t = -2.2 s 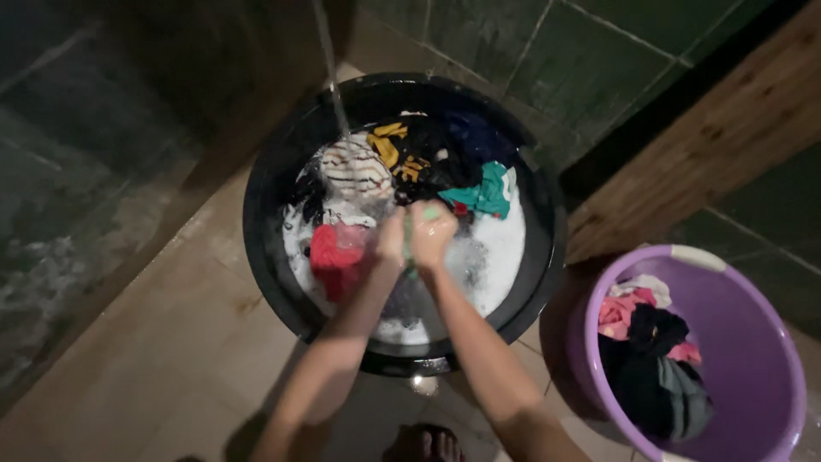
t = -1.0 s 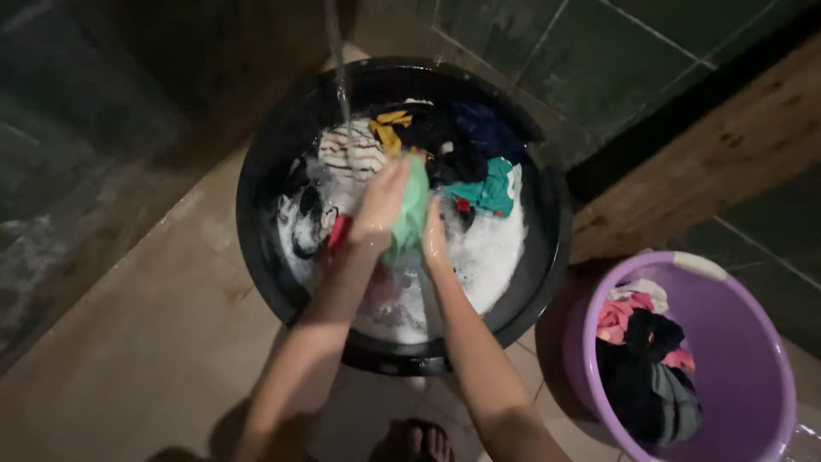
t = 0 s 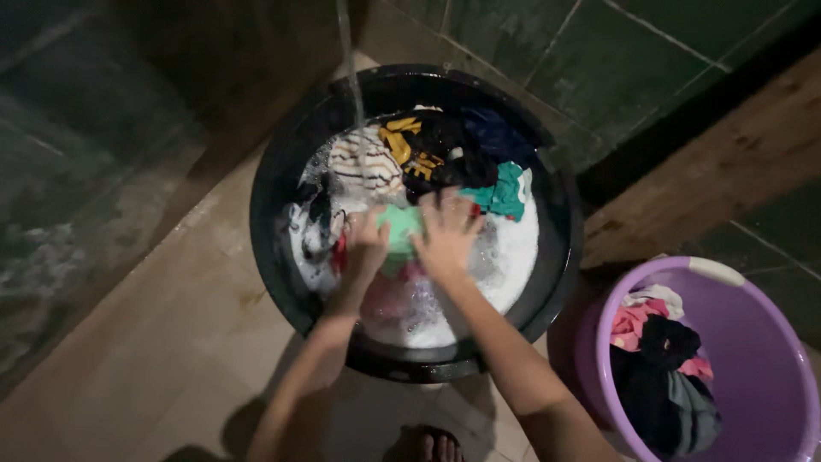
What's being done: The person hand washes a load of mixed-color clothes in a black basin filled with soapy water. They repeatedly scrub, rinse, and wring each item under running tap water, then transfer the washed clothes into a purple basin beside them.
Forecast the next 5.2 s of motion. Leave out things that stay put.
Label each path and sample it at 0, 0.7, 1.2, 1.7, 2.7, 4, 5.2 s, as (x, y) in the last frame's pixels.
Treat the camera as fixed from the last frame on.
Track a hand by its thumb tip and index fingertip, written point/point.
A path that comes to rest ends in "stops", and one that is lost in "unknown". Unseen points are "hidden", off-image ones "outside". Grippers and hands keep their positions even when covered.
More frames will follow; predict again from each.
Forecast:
mint green garment with pink trim: (400, 231) (420, 236) (446, 210) (477, 230) (664, 329) stops
red garment: (341, 254) (341, 254) (341, 254) (341, 254) (430, 200) (424, 223) (436, 219)
left hand: (386, 222)/(381, 211) (404, 213)/(407, 185) (403, 163)/(437, 169) (477, 200)/(468, 199) (410, 142)/(423, 153) (400, 226)/(390, 226) (430, 199)/(427, 205)
right hand: (413, 239)/(425, 208) (428, 210)/(422, 207) (428, 196)/(451, 170) (502, 202)/(492, 200) (461, 212)/(448, 206) (380, 250)/(385, 223) (453, 202)/(443, 211)

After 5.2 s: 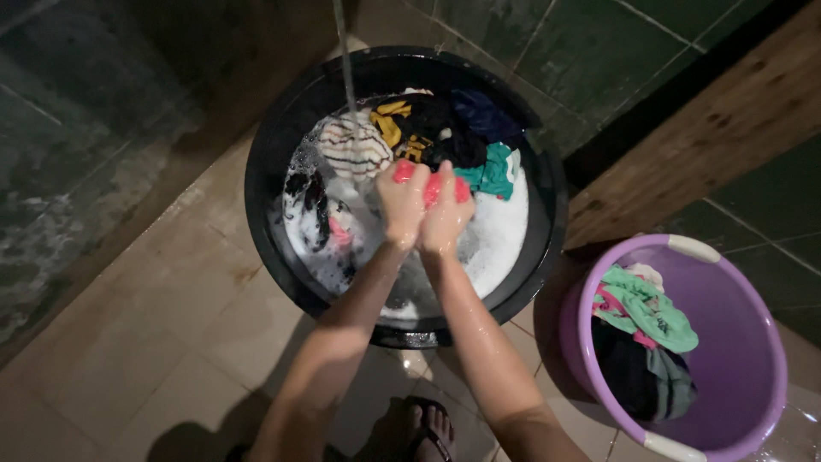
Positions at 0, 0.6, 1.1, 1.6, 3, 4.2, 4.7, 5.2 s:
red garment: (430, 185) (710, 294) (659, 309) stops
pale gray-white garment: hidden hidden (404, 226) (405, 198) (423, 147) (389, 223) (450, 127) (451, 191)
left hand: (424, 168)/(423, 174) (393, 231)/(370, 202) (409, 244)/(408, 233) (413, 213)/(420, 210) (400, 111)/(398, 102) (392, 245)/(374, 201) (432, 214)/(424, 160) (451, 194)/(470, 164)
right hand: (446, 170)/(437, 179) (734, 269)/(735, 280) (450, 227)/(450, 212) (448, 181)/(422, 181) (464, 109)/(458, 118) (405, 233)/(414, 228) (482, 84)/(469, 84) (460, 169)/(432, 169)

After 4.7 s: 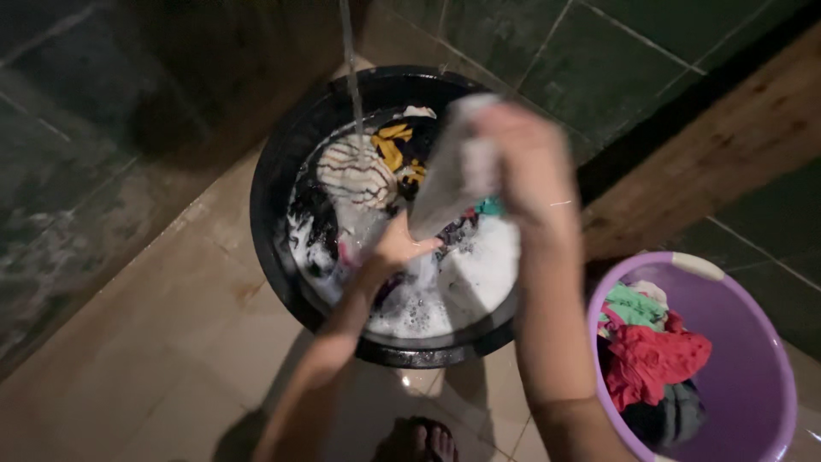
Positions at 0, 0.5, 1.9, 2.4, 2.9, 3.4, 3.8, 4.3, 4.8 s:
pale gray-white garment: (455, 160) (464, 225) (642, 331) stops
cream striped garment: (357, 171) (357, 171) (399, 208) (433, 228) (402, 219) (402, 226) (495, 212) (459, 234) (427, 244)
left hand: (440, 248)/(431, 194) (461, 231)/(480, 202) (406, 215)/(408, 197) (397, 206)/(405, 182) (408, 256)/(400, 218) (401, 248)/(391, 226) (435, 243)/(429, 232) (411, 208)/(392, 199) (404, 259)/(396, 260)
right hand: (494, 130)/(481, 130) (468, 204)/(440, 203) (542, 281)/(562, 252) (483, 257)/(486, 227) (417, 263)/(419, 239) (415, 244)/(417, 245) (557, 143)/(542, 132) (565, 217)/(568, 217) (397, 246)/(401, 234)

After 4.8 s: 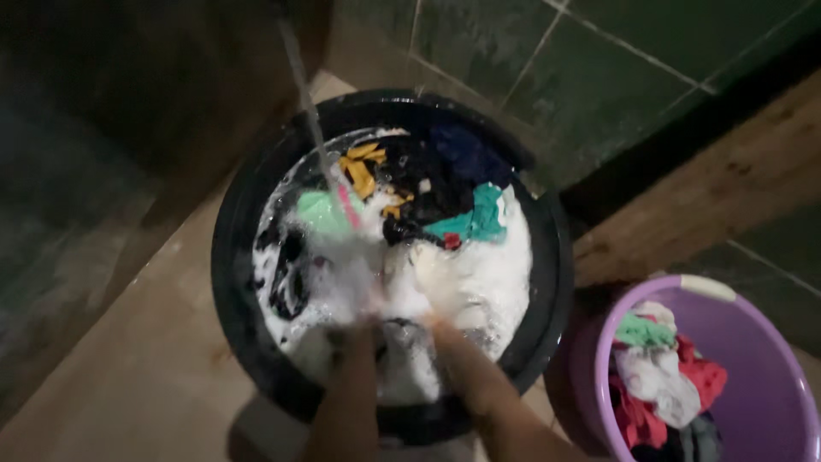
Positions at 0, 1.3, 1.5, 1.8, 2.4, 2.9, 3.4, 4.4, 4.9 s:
cream striped garment: (413, 276) (430, 310) (402, 290) (421, 282) (400, 285) (538, 314) (461, 282) (728, 344) (681, 381)
black garment with gray panel: hidden hidden hidden hidden hidden (417, 413) (417, 413) (399, 353) (430, 329)
left hand: (389, 293)/(381, 294) (361, 248)/(355, 238) (396, 301)/(372, 247) (398, 316)/(380, 276) (389, 293)/(369, 266) (413, 237)/(403, 205) (411, 220)/(423, 204) (436, 340)/(444, 302) (421, 294)/(423, 272)
right hand: (380, 286)/(383, 270) (551, 265)/(513, 249) (413, 283)/(423, 267) (381, 290)/(388, 279) (394, 250)/(397, 257) (683, 312)/(663, 294) (484, 262)/(453, 254) outside (548, 345)/(560, 295)

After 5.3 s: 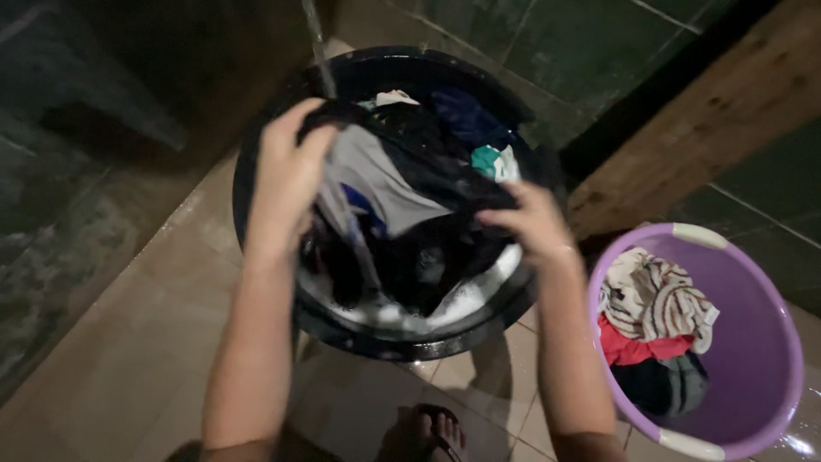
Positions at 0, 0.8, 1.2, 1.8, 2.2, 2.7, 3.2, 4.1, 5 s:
black garment with gray panel: (404, 212) (378, 242) (412, 247) (546, 129) (394, 231) (394, 251) (420, 203) (452, 177) (517, 202)
left hand: (335, 139)/(339, 122) (403, 263)/(393, 225) (393, 251)/(373, 210) (368, 196)/(375, 179) (382, 226)/(368, 203) (401, 264)/(384, 223) (411, 287)/(360, 218) (457, 159)/(467, 120) (456, 194)/(457, 176)
right hand: (476, 225)/(477, 205) (398, 264)/(398, 231) (421, 235)/(417, 196) (511, 234)/(498, 137) (429, 229)/(419, 213) (409, 257)/(398, 242) (431, 152)/(429, 109) (489, 174)/(462, 155) (635, 190)/(589, 176)

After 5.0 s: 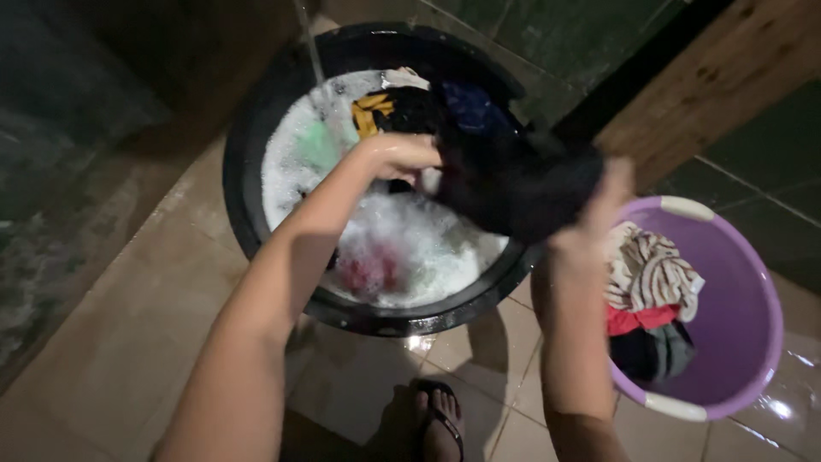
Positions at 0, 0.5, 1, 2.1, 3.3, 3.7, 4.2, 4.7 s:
black garment with gray panel: (513, 182) (676, 264) (660, 283) stops
light green garment with printed patch: (446, 261) (434, 274) (485, 141) hidden (386, 185) (384, 201) (416, 150) (424, 162)
left hand: (452, 171)/(454, 155) (445, 276)/(432, 256) (468, 105)/(465, 77) (395, 213)/(390, 209) (374, 161)/(368, 166) (371, 208)/(363, 211) (398, 104)/(405, 108) (408, 133)/(418, 144)
right hand: (627, 164)/(583, 152) (697, 220)/(743, 216) (460, 232)/(451, 202) (398, 201)/(409, 190) (397, 178)/(412, 166) (387, 203)/(399, 180) (450, 141)/(419, 133) (423, 145)/(420, 150)

